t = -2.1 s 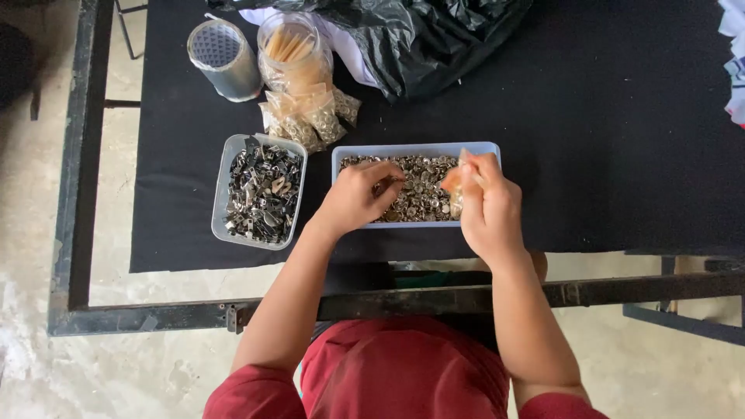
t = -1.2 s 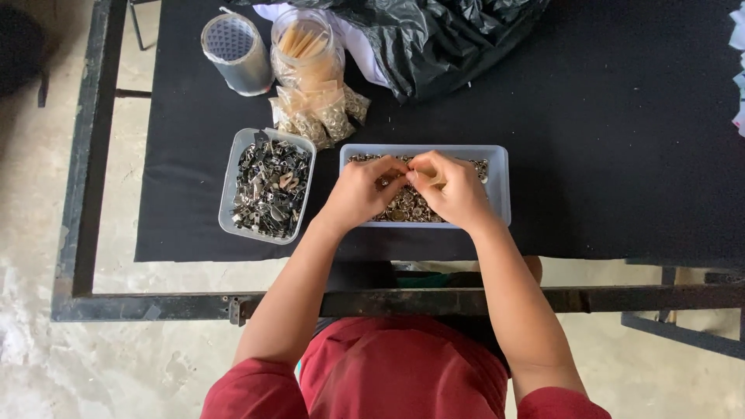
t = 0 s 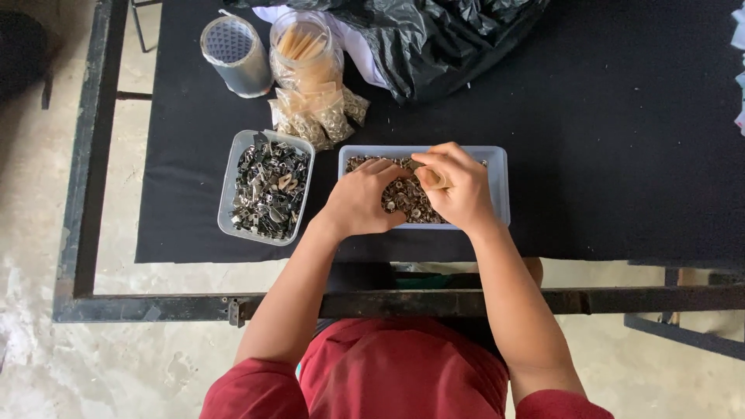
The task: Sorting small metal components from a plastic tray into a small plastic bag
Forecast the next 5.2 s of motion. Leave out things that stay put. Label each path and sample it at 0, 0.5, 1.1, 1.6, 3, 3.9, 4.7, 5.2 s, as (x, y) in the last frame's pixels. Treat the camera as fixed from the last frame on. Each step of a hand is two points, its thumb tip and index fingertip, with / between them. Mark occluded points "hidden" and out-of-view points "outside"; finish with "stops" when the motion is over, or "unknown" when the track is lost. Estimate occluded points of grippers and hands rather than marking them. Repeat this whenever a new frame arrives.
small clear plastic bag: (436, 179) (424, 198) (434, 182) (428, 186) (427, 184) (423, 191) (449, 177) (442, 177)
left hand: (405, 214)/(407, 175) (401, 199)/(407, 174) (399, 177)/(406, 162) (400, 186)/(408, 167) (360, 176)/(371, 159) (383, 198)/(389, 165) (376, 199)/(390, 204) (179, 196)/(188, 201)
right hand: (419, 167)/(411, 158) (407, 191)/(399, 192) (413, 175)/(411, 167) (407, 184)/(408, 174) (413, 182)/(415, 177) (397, 197)/(399, 174) (424, 161)/(427, 165) (419, 166)/(426, 170)

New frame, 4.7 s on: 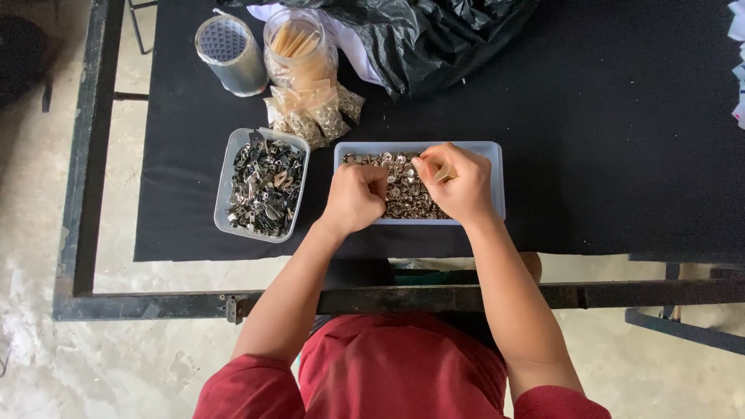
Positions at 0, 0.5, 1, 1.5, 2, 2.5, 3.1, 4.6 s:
small clear plastic bag: (442, 172) (435, 172) (427, 174) (438, 186) (432, 189) (430, 188) (429, 172) (421, 178)
left hand: (371, 195)/(384, 199) (174, 194)/(184, 199) (53, 96)/(72, 97) (324, 168)/(309, 212) (391, 204)/(380, 178) (382, 194)/(390, 173) (378, 174)/(406, 161) (400, 200)/(397, 166)
right hand: (417, 156)/(421, 160) (412, 161)/(419, 165) (405, 165)/(412, 164) (416, 186)/(418, 174) (411, 192)/(413, 175) (411, 188)/(414, 174) (413, 167)/(409, 159) (405, 170)/(402, 160)

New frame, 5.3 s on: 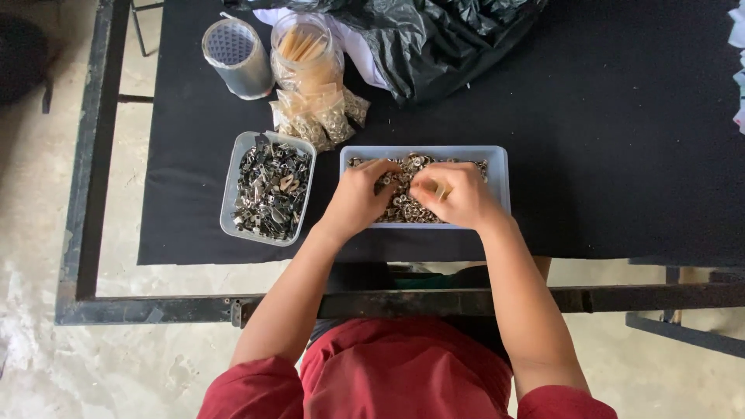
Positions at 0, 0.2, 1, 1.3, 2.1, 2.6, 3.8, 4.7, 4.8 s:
small clear plastic bag: (438, 190) (438, 180) (437, 188) (432, 193) (415, 197) (441, 175) (429, 181) (441, 184) (440, 184)
left hand: (393, 182)/(402, 166) (397, 181)/(404, 166) (399, 192)/(414, 175) (404, 187)/(411, 181) (391, 168)/(398, 155) (399, 209)/(385, 181) (394, 184)/(401, 167) (408, 188)/(404, 183) (407, 190)/(404, 185)
right hand: (414, 184)/(413, 186) (417, 177)/(412, 168) (415, 180)/(412, 179) (412, 191)/(410, 188) (398, 209)/(408, 189) (421, 171)/(423, 167) (413, 181)/(418, 174) (420, 176)/(417, 172) (419, 177)/(416, 173)

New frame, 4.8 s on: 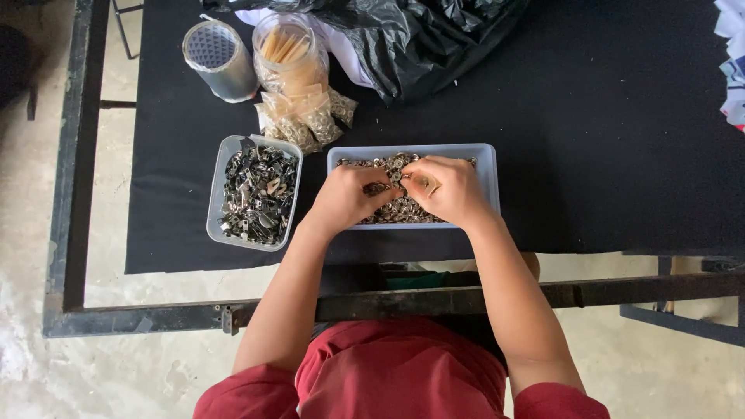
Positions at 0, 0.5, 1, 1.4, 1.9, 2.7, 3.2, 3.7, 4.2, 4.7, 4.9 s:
left hand: (394, 191)/(391, 186) (390, 186)/(392, 179) (395, 190)/(390, 188) (381, 181)/(396, 170) (389, 182)/(396, 168) (390, 186)/(398, 163) (386, 186)/(394, 161) (390, 182)/(394, 172) (391, 183)/(394, 174) (388, 189)/(393, 170) (378, 239)/(375, 236)
right hand: (406, 178)/(402, 174) (408, 177)/(402, 173) (409, 179)/(404, 179) (414, 178)/(407, 173) (422, 167)/(411, 164) (405, 175)/(399, 174) (408, 170)/(401, 155) (401, 178)/(401, 174) (394, 182)/(397, 175) (401, 180)/(403, 176) (403, 180)/(402, 175)

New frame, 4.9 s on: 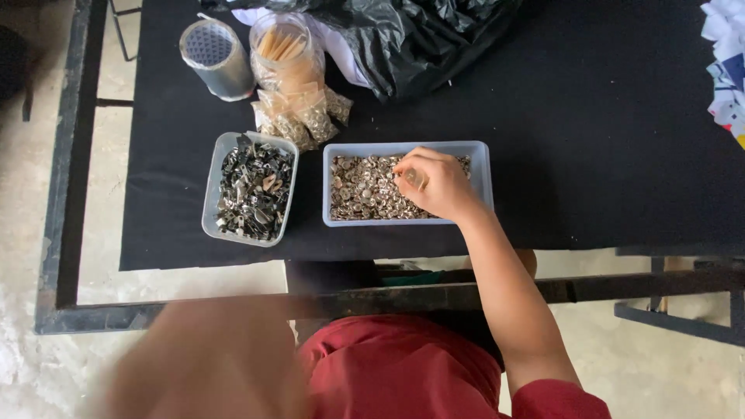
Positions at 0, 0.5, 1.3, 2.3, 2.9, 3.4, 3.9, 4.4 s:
small clear plastic bag: (414, 177) (415, 178) (415, 173) (425, 173) (408, 179) (401, 167) (396, 171) (394, 166)
left hand: (371, 227)/(368, 224) (388, 244)/(398, 237) (398, 174)/(404, 162) (393, 177)/(401, 164) (399, 175)/(403, 173) (389, 161)/(389, 163) (383, 160)/(386, 165) (383, 163)/(388, 160)
right hand: (397, 177)/(396, 173) (399, 179)/(398, 173) (401, 168)/(400, 171) (404, 164)/(404, 167) (389, 183)/(403, 171) (386, 192)/(399, 135) (429, 168)/(414, 180) (392, 189)/(404, 165)

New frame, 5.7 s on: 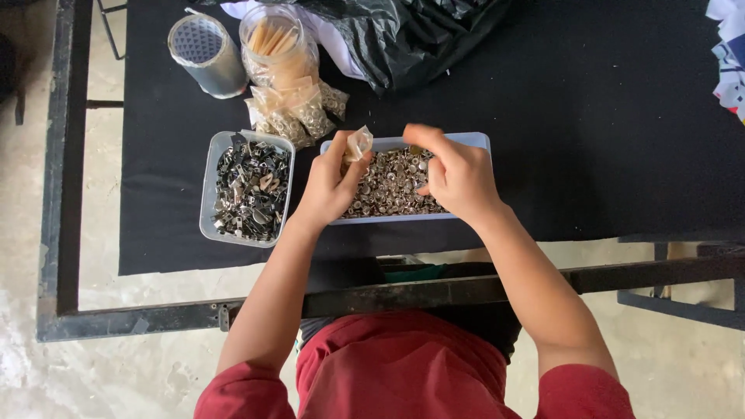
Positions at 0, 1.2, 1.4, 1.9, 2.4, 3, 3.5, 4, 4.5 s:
small clear plastic bag: (357, 145) (368, 156) stops
left hand: (363, 157)/(367, 145) (367, 167)/(373, 159) (367, 166)/(373, 158) (371, 165)/(372, 162) stops
right hand: (441, 155)/(407, 136) (392, 176)/(395, 175) (399, 170)/(402, 171) (364, 199)/(375, 174) (393, 176)/(388, 166) (395, 167)/(387, 163) (393, 174)/(390, 168) (399, 168)/(390, 165) (396, 168)/(389, 160)

